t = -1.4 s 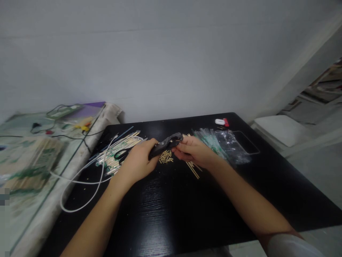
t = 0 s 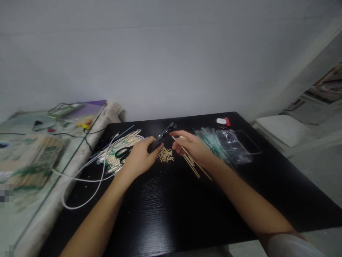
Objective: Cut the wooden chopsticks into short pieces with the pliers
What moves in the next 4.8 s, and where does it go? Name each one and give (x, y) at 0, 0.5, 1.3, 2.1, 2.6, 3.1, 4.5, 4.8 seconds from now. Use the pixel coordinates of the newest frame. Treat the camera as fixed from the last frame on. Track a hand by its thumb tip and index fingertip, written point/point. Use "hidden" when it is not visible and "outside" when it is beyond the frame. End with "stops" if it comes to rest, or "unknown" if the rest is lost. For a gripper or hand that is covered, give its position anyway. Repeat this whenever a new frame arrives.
black cutting pliers: (160, 138) (151, 133) (133, 126) (138, 127) (141, 128) (155, 136) (161, 138) (160, 137)
wooden chopstick: (192, 158) (173, 137) (162, 147) (162, 148) (161, 151) (167, 159) (164, 156) (165, 156)
wooden chopstick: hidden (187, 159) (187, 159) (187, 161) (177, 152) (169, 160) (166, 158) (166, 158)
left hand: (162, 145)/(158, 151) (160, 142)/(156, 149) (149, 134)/(146, 137) (151, 135)/(147, 138) (152, 136)/(149, 139) (162, 143)/(158, 145) (163, 148)/(162, 148) (163, 148)/(162, 149)
right hand: (175, 140)/(170, 135) (185, 125)/(194, 126) (190, 155)/(186, 155) (186, 155)/(183, 155) (174, 151)/(173, 150) (164, 158)/(165, 156) (163, 161)/(163, 164) (164, 163)/(164, 165)

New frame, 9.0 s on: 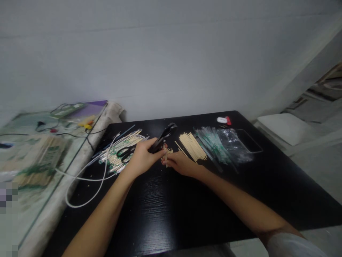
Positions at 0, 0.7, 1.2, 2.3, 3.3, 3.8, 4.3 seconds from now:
black cutting pliers: (161, 139) (160, 141) (146, 147) (152, 152) stops
left hand: (166, 150)/(165, 148) (166, 152)/(164, 150) (139, 158)/(142, 144) (138, 164)/(147, 148) (137, 168)/(146, 151) (137, 166)/(145, 153) (137, 163)/(145, 155)
right hand: (164, 162)/(164, 166) (162, 156)/(160, 161) stops

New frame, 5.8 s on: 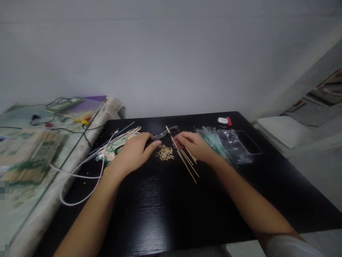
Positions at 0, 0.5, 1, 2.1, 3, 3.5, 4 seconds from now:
black cutting pliers: (159, 136) (162, 137) (162, 139) (166, 151) (166, 147) (167, 146) (162, 137)
wooden chopstick: (177, 148) (178, 144) (178, 145) (189, 169) (190, 176) (191, 166) hidden
left hand: (160, 142)/(155, 143) (163, 140)/(157, 149) (164, 142)/(157, 148) (166, 156)/(162, 155) (157, 152)/(164, 147) (158, 151)/(160, 149) (160, 143)/(152, 148)
right hand: (176, 137)/(172, 142) (173, 139)/(170, 142) (174, 139)/(171, 146) (183, 133)/(175, 147) (175, 140)/(187, 146) (184, 125)/(169, 137) unknown

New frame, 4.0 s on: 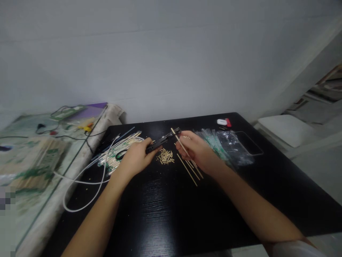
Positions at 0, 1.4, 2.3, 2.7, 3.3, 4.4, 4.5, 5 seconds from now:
black cutting pliers: (161, 141) (164, 143) (163, 144) (161, 145) (163, 147) (150, 134) (152, 135) (153, 136)
wooden chopstick: hidden (182, 150) (181, 151) (182, 166) (186, 178) (182, 171) stops
left hand: (160, 147)/(152, 152) (156, 150)/(157, 146) (158, 151)/(154, 153) (160, 148)/(152, 159) (162, 148)/(150, 162) (149, 135)/(143, 150) stops

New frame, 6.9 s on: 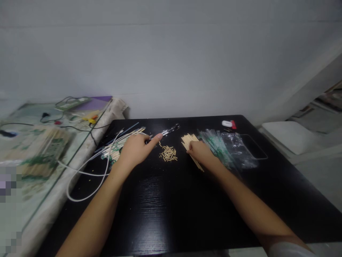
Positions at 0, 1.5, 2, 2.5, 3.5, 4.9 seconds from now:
black cutting pliers: (162, 134) (148, 146) (138, 167) (137, 176) stops
black-handled scissors: (130, 149) (130, 149) (130, 149) (130, 149) (137, 145) (157, 134)
left hand: (161, 135)/(150, 150) (154, 149)/(144, 148) (139, 175)/(128, 167) (136, 164)/(129, 158) (129, 153)/(131, 147) (154, 147)/(144, 142)

